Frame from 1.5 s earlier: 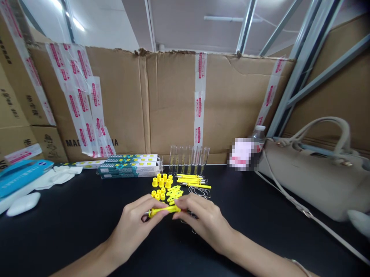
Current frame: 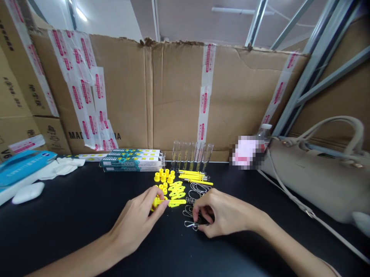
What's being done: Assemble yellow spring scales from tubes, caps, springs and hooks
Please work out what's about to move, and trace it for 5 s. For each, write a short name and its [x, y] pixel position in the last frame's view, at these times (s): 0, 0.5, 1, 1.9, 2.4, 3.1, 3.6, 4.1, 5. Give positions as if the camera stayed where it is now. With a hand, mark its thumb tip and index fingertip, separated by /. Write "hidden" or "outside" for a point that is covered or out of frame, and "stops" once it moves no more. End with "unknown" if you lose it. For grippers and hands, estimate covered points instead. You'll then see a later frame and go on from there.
yellow rod with cap and metal tip: [168, 203] [169, 204] [169, 204] [168, 205] [166, 199] [168, 197] [168, 202] [167, 196] [159, 212]
metal wire ring: hidden hidden [204, 223] [203, 216] [186, 196] [187, 195] [187, 193] [181, 196] [169, 198]
left hand: [165, 199]/[163, 204] [166, 201]/[164, 205] [167, 202]/[170, 206] [166, 204]/[167, 206] [162, 199]/[162, 204] [162, 196]/[162, 201] [164, 201]/[165, 206] [149, 201]/[164, 196] [161, 206]/[159, 222]
right hand: [205, 230]/[197, 225] [212, 225]/[205, 223] [213, 227]/[205, 226] [214, 223]/[208, 223] [186, 205]/[189, 201] [180, 193]/[175, 194] [183, 191]/[181, 200] [183, 190]/[180, 196] [171, 198]/[173, 208]

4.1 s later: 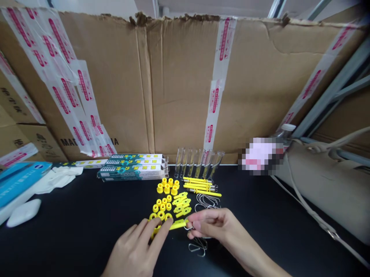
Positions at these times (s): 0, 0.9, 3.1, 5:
yellow rod with cap and metal tip: [172, 225] [164, 247] [181, 243] hidden
metal wire ring: [189, 226] [174, 227] [180, 234] hidden
left hand: [151, 237]/[168, 222] [166, 243]/[164, 257] [186, 269]/[178, 267] unknown
right hand: [192, 221]/[187, 222] [177, 231]/[179, 236] [189, 247]/[195, 263] [187, 254]/[192, 260]

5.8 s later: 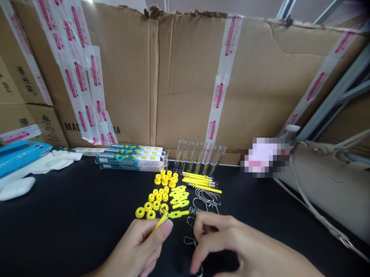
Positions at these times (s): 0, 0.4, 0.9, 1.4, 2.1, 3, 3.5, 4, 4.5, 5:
yellow rod with cap and metal tip: [161, 222] [163, 228] [161, 253] [173, 225] [173, 230] [175, 212] [168, 236] [152, 235] [157, 239] [154, 239]
metal wire ring: [164, 212] [165, 216] [183, 238] [188, 227] [188, 230] [204, 204] hidden hidden hidden hidden
left hand: [172, 221]/[156, 252] [176, 225]/[152, 254] [185, 243]/[154, 269] [174, 218]/[182, 245] [179, 229]/[182, 244] [173, 228]/[173, 209] [160, 217]/[168, 220] [159, 203]/[167, 212] [173, 214]/[173, 214] [165, 208]/[167, 229]
right hand: [205, 271]/[191, 266] [210, 259]/[202, 254] [182, 238]/[176, 239] [212, 268]/[215, 246] [200, 234]/[207, 247] [202, 205]/[201, 214] outside outside [198, 223]/[201, 216] [200, 219]/[207, 217]

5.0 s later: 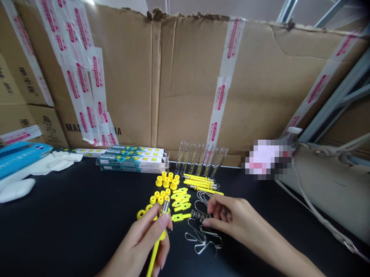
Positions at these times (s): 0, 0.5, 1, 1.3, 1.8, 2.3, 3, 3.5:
yellow rod with cap and metal tip: [157, 243] [156, 240] [163, 240] [174, 230] [175, 233] [163, 244] [162, 246] [161, 247]
flat yellow indicator piece: [181, 217] [180, 218] [189, 208] [186, 227] [186, 231] [193, 219] [216, 229] [215, 229]
left hand: [168, 211]/[170, 232] [169, 212]/[172, 218] [174, 217]/[178, 239] [177, 218]/[178, 231] [179, 226]/[183, 234] [186, 239]/[176, 228] unknown
right hand: [202, 222]/[210, 220] [187, 218]/[181, 217] [194, 213]/[185, 208] [187, 225]/[175, 221] [191, 232]/[175, 221] [192, 218]/[178, 213] [235, 245]/[224, 250] [203, 210]/[214, 242]

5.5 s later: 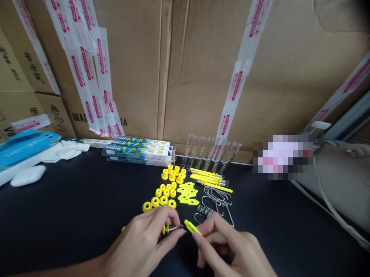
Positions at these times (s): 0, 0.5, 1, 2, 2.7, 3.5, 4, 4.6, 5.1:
yellow rod with cap and metal tip: [165, 229] [165, 230] [166, 230] [171, 231] [173, 234] [175, 239] [146, 234] stops
flat yellow indicator piece: [193, 229] hidden hidden [183, 230] [182, 232] [196, 234] [191, 229] [188, 228] [189, 227]
left hand: [174, 228]/[176, 230] [171, 229]/[176, 230] [169, 230]/[175, 234] [164, 226]/[171, 235] [172, 222]/[172, 235] [188, 242]/[181, 246] [175, 235]/[182, 237] [172, 232]/[179, 236] [174, 231]/[180, 236]

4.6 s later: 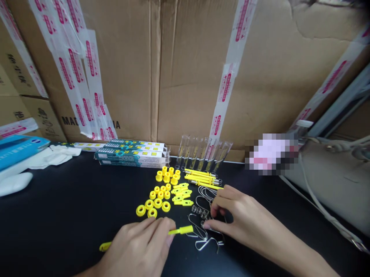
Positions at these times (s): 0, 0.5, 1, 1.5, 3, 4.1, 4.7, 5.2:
yellow rod with cap and metal tip: [138, 240] [138, 239] [138, 240] [138, 239] [139, 238] [141, 235] [145, 240] [149, 242]
small metal coil spring: [208, 215] [208, 215] [210, 214] [211, 214] [189, 231] [187, 224] [190, 226] [190, 224]
clear plastic scale tube: [223, 157] [223, 157] [223, 157] [223, 157] [223, 157] [239, 187] [219, 213] [215, 209]
left hand: [165, 235]/[173, 238] [166, 234]/[174, 239] [167, 233]/[176, 235] [165, 236]/[175, 236] [170, 237]/[175, 242] [174, 234]/[177, 236] [173, 239]/[166, 240] [182, 254]/[174, 241]
right hand: [206, 223]/[214, 218] [208, 216]/[213, 220] [206, 216]/[211, 216] [206, 220]/[209, 212] [186, 237]/[186, 220] [216, 195]/[210, 188] [193, 238]/[187, 221] [192, 229]/[186, 218]

